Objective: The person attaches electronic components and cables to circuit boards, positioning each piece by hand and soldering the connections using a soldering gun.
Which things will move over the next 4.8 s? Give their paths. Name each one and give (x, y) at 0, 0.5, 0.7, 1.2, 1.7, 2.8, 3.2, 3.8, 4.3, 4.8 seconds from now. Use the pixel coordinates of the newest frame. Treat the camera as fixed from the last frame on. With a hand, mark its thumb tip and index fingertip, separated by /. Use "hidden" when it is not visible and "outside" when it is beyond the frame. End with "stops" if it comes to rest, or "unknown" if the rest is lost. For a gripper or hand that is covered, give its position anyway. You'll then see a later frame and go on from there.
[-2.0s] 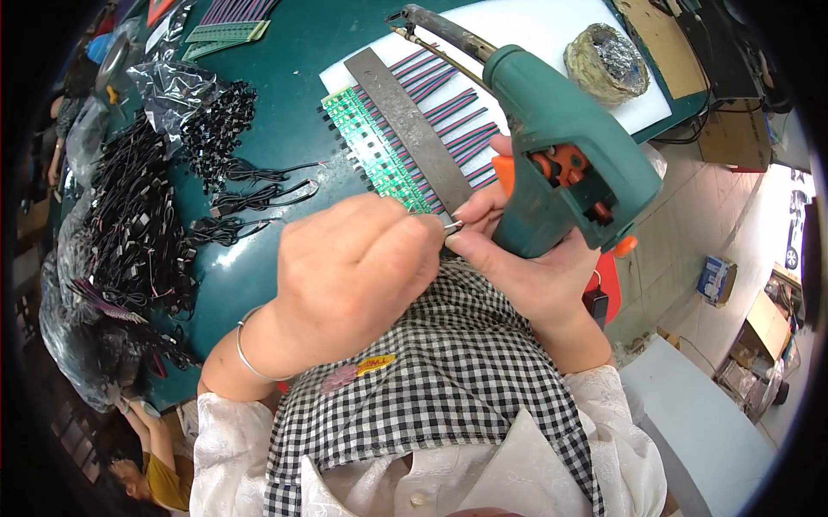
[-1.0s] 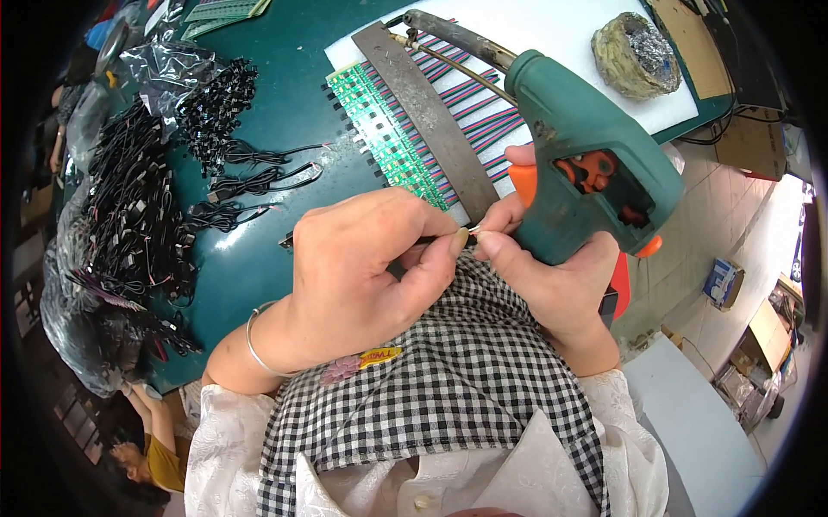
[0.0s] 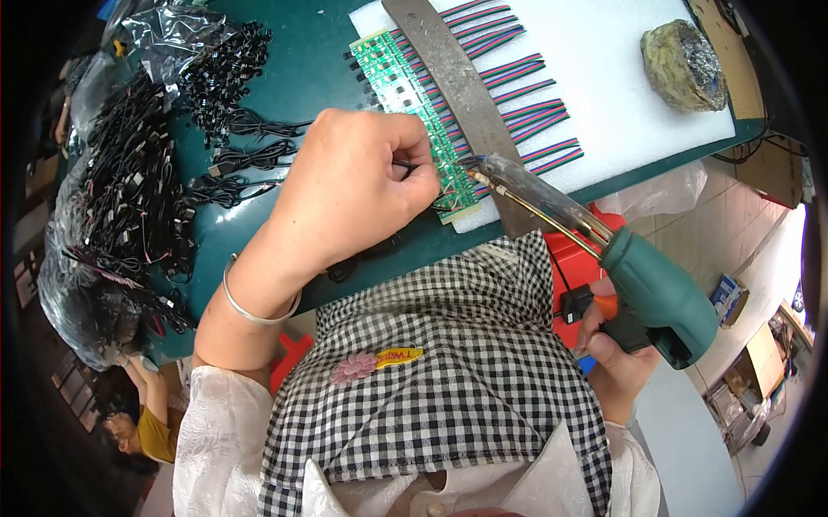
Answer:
green soldering gun: (637, 268) (622, 264) (622, 264) (654, 264) (654, 266) (626, 275) (657, 267) (643, 271) (645, 272) (632, 272)
black USB cable: (401, 167) (403, 164) (406, 164) (408, 165) (402, 167) (416, 182) (415, 182) (414, 178) (414, 171) (413, 165)
left hand: (419, 164)/(410, 165) (419, 167)/(413, 164) (422, 164)/(413, 162) (420, 169)/(412, 166) (422, 171)/(413, 166) (431, 176)/(427, 174) (432, 177)/(425, 174) (433, 173)/(427, 171) (433, 170)/(424, 165) (428, 167)/(421, 161)
right hand: (591, 341)/(609, 280) (576, 339)/(603, 283) (575, 339)/(603, 283) (606, 340)/(621, 271) (596, 346)/(621, 276) (581, 343)/(615, 285) (612, 346)/(627, 280) (596, 343)/(624, 285) (598, 348)/(626, 290) (592, 348)/(619, 288)

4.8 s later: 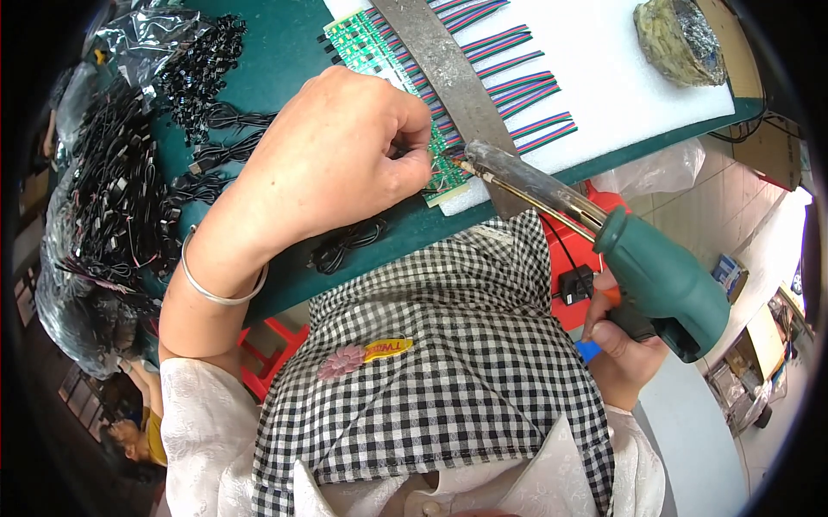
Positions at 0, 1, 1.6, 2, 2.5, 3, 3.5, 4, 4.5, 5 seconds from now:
green soldering gun: (633, 252) (633, 246) (701, 238) (774, 186) (778, 232) (770, 235) (719, 198) (649, 49) (716, 83) (645, 33)
black USB cable: (399, 147) (396, 150) (396, 148) (377, 153) (400, 156) (327, 192) stops
black USB cable: hidden hidden hidden hidden hidden (230, 154) (289, 139) (299, 182) (404, 195) (414, 184)
left hand: (410, 148)/(404, 142) (409, 148)/(402, 142) (413, 148)/(405, 143) (406, 159)/(400, 158) (407, 154)/(399, 146) (287, 187)/(294, 164) (288, 116)/(283, 107) (384, 150)/(386, 148) (480, 186)/(470, 168) (462, 171)/(465, 150)
right hand: (592, 333)/(619, 269) (592, 327)/(619, 265) (650, 315)/(666, 240) (744, 229)/(741, 180) (724, 267)/(740, 213) (704, 280)/(734, 225) (650, 270)/(689, 198) (510, 197)/(577, 70) (551, 133)/(634, 65) (526, 149)/(580, 60)

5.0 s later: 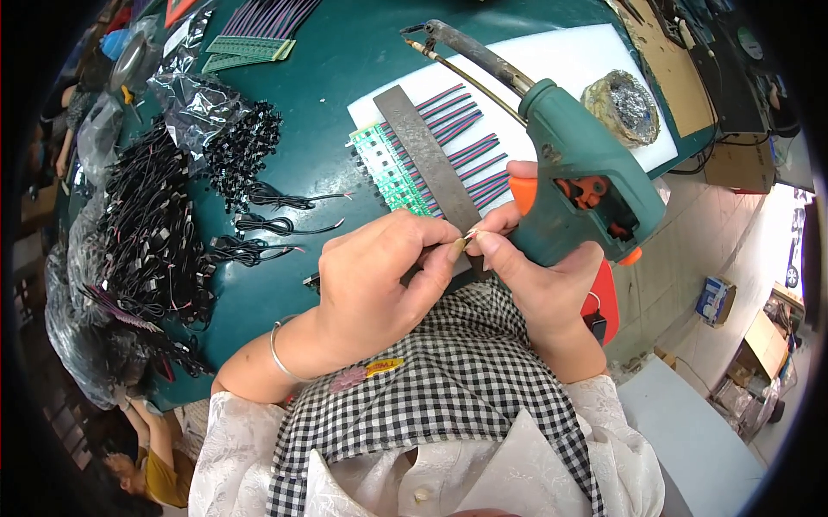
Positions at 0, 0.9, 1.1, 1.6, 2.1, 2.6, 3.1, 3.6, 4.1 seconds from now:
green soldering gun: (564, 136) (539, 150) (577, 185) (603, 272) (580, 271) (573, 275) (597, 255) (596, 267) (592, 279)
black USB cable: (420, 258) (414, 242) (374, 222) (380, 211) (382, 206) (383, 207) (383, 207) (390, 214) (391, 220)
left hand: (448, 248)/(449, 236) (434, 240)/(431, 233) (398, 223)/(398, 220) (401, 211)/(395, 209) (395, 213)/(394, 212) (399, 212)/(394, 210) (397, 211)/(395, 209) (402, 219)/(397, 216) (407, 223)/(400, 221)
right hand: (486, 231)/(521, 165) (476, 249)/(502, 176) (502, 270)/(528, 202) (571, 332)/(573, 275) (551, 338)/(565, 284) (545, 342)/(563, 288) (566, 328)/(576, 272) (567, 334)/(580, 281) (562, 346)/(578, 293)

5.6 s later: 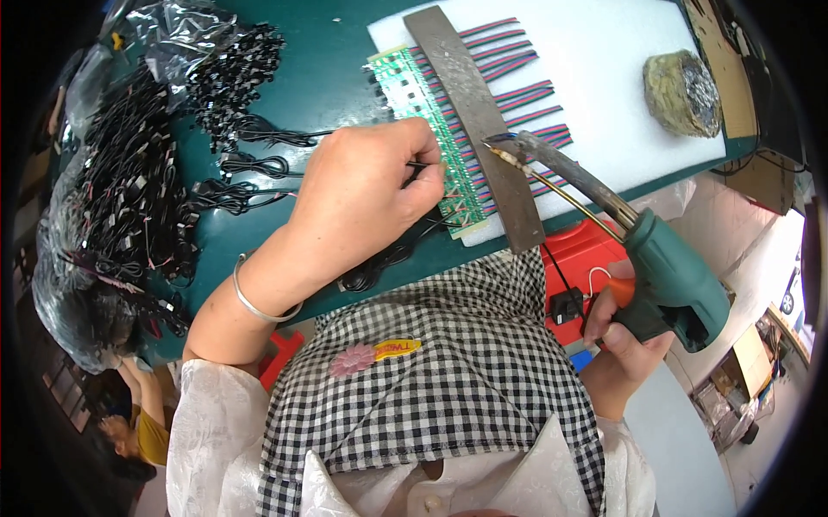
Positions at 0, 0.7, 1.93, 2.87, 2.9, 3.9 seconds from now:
green soldering gun: (660, 253) (678, 253) (638, 270) (615, 267) (615, 267) (638, 265)
black USB cable: (415, 168) (341, 192) hidden hidden hidden hidden
black USB cable: (276, 134) (328, 121) (408, 173) (420, 161) stops
left hand: (431, 164)/(423, 162) (339, 125)/(329, 112) (430, 171)/(419, 175) (431, 164)/(425, 158) stops
right hand: (606, 332)/(627, 259) (625, 327)/(640, 251) (594, 339)/(617, 276) (571, 336)/(601, 284) (571, 336)/(602, 283) (597, 338)/(624, 273)

